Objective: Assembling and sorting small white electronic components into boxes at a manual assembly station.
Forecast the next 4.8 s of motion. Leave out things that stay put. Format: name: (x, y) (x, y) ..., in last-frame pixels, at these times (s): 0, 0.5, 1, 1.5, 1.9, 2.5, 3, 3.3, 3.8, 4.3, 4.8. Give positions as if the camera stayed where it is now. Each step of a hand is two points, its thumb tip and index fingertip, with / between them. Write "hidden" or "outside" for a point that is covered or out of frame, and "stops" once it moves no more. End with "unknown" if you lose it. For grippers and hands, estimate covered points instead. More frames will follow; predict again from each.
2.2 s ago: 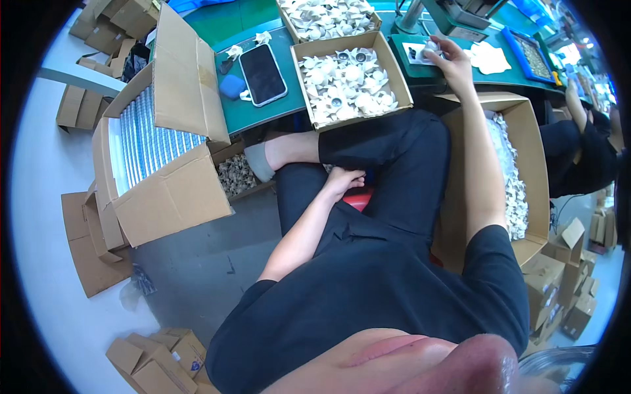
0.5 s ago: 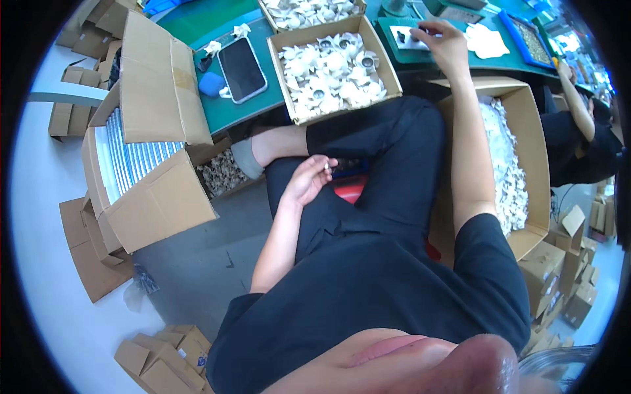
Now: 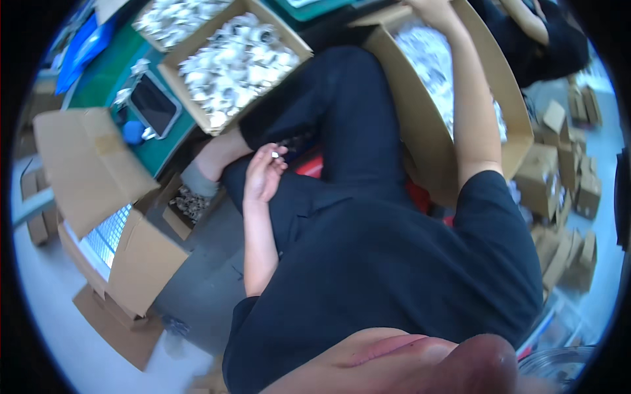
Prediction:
white plastic fan impeller: hidden (455, 127) outside outside outside outside outside outside hidden hidden hidden
small metal ring: (275, 155) (282, 148) (283, 151) (274, 152) (274, 150) (280, 151) (279, 152) (277, 153) (230, 172) outside outside
left hand: (268, 150)/(274, 146) (275, 142)/(283, 141) (276, 145)/(285, 142) (269, 145)/(279, 141) (270, 144)/(279, 142) (275, 146)/(284, 143) (275, 148)/(284, 140) (273, 147)/(282, 135) (260, 177)/(240, 122) (173, 290)/(274, 167) (225, 351)/(327, 244)
right hand: outside (453, 127)/(456, 124) outside outside outside outside outside outside (269, 162)/(249, 162) outside outside

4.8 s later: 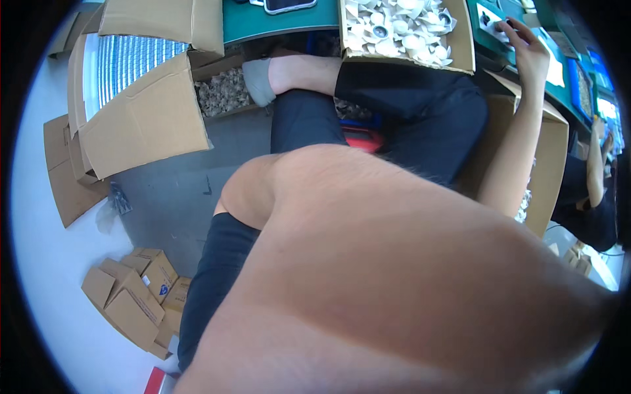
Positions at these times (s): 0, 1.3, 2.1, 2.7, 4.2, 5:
white plastic fan impeller: hidden (535, 174) (543, 152) (516, 33) (509, 35) (525, 52)
left hand: (242, 322)/(564, 280) (324, 47)/(315, 39) (328, 36)/(321, 24) (301, 47)/(294, 35) (309, 52)/(302, 52) (140, 113)/(171, 85)
right hand: (510, 29)/(513, 25) (532, 175)/(538, 174) (544, 153)/(543, 150) (514, 39)/(519, 30) (511, 31)/(512, 21) (512, 33)/(524, 30)

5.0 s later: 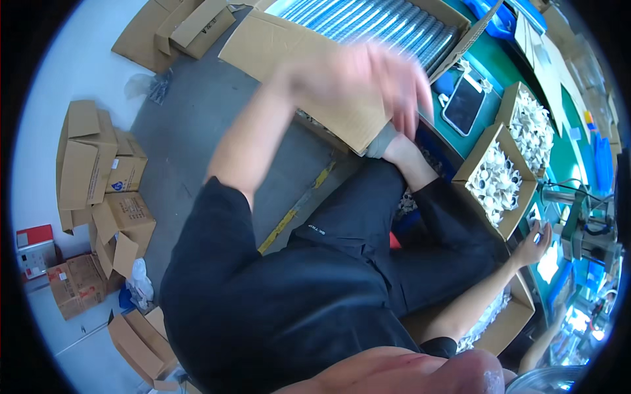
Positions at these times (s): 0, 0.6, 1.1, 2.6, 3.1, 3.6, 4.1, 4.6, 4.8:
stack of metal rings: hidden hidden hidden hidden hidden hidden (403, 37) (423, 161) (448, 184)
left hand: (410, 108)/(424, 116) outside (386, 173)/(387, 177) (444, 25)/(427, 19) (434, 25)/(427, 18) (430, 8)/(422, 19) (417, 7)/(430, 34) (432, 138)/(441, 160) (462, 172)/(462, 189)
right hand: (539, 221)/(548, 222) (521, 199)/(529, 194) (360, 200)/(368, 200) (429, 195)/(430, 204) (427, 192)/(428, 201) (425, 193)/(428, 203) (417, 216)/(416, 214) (515, 365)/(510, 367) (512, 365)/(520, 361)

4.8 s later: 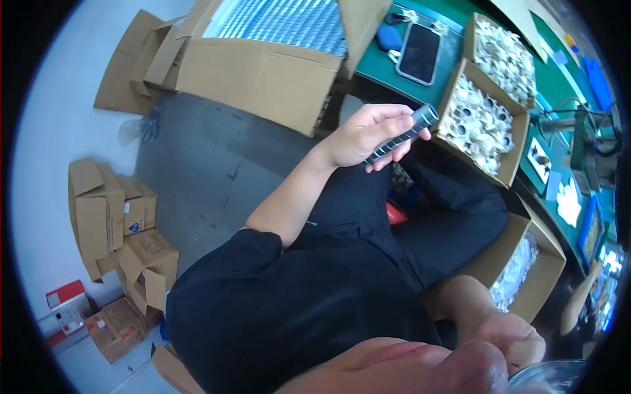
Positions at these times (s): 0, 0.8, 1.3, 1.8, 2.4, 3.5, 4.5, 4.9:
stack of metal rings: (399, 137) (428, 191) (412, 204) (420, 204) (395, 208) (396, 206) (394, 199) (393, 201)
small metal ring: hidden hidden (440, 186) (445, 190) (548, 166) (535, 149) stops
left hand: (408, 118)/(423, 138) (439, 180)/(444, 193) (434, 186)/(429, 212) (436, 177)/(438, 205) (417, 198)/(414, 211) (419, 202)/(415, 212) (418, 194)/(413, 203) (418, 197)/(414, 204)
right hand: (521, 347)/(532, 340) (453, 194)/(458, 188) (440, 197)/(445, 193) (447, 195)/(449, 193) (552, 170)/(556, 171) (540, 150)/(544, 153) (475, 315)/(481, 317) (479, 300)/(484, 301)

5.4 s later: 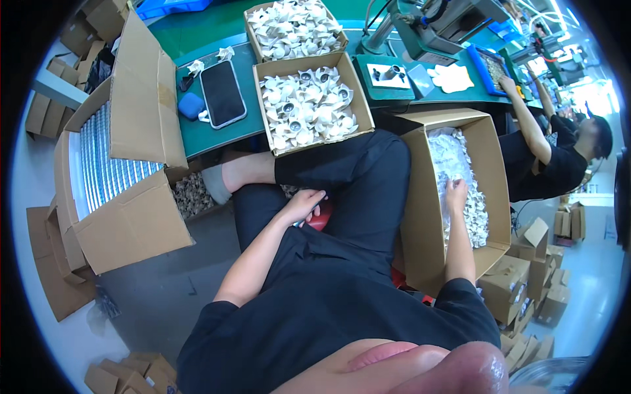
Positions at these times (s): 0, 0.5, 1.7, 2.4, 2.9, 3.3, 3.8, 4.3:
white plastic fan impeller: (455, 180) (459, 181) (402, 67) (399, 70) (399, 70) (405, 68) hidden hidden
right hand: (449, 182)/(457, 181) (456, 178)/(461, 181) (399, 59)/(400, 65) (422, 51)/(421, 47) (418, 68)/(415, 65) (396, 69)/(405, 62) (329, 119)/(333, 102) (332, 200)/(333, 192)

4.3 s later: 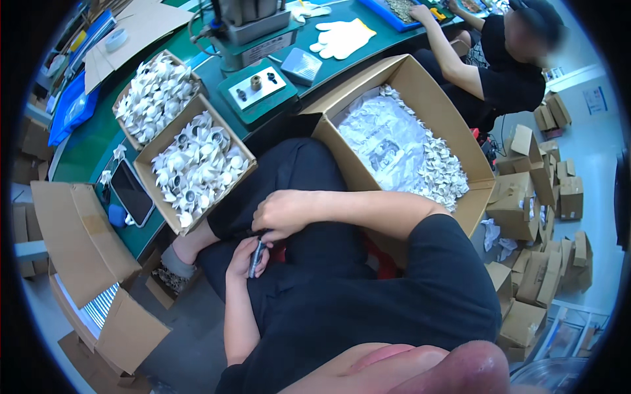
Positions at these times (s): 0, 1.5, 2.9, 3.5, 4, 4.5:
stack of metal rings: (257, 256) (267, 245) (273, 239) (267, 248) (257, 246) (260, 246)
left hand: (254, 238)/(270, 245) (270, 222)/(280, 234) (276, 221)/(285, 227) (276, 226)/(280, 236) (255, 221)/(267, 233) (260, 225)/(275, 232)
right hand: (267, 238)/(266, 228) (273, 229)/(271, 220) (251, 223)/(233, 205) (264, 242)/(260, 235) (263, 232)/(260, 223) (262, 229)/(257, 224)

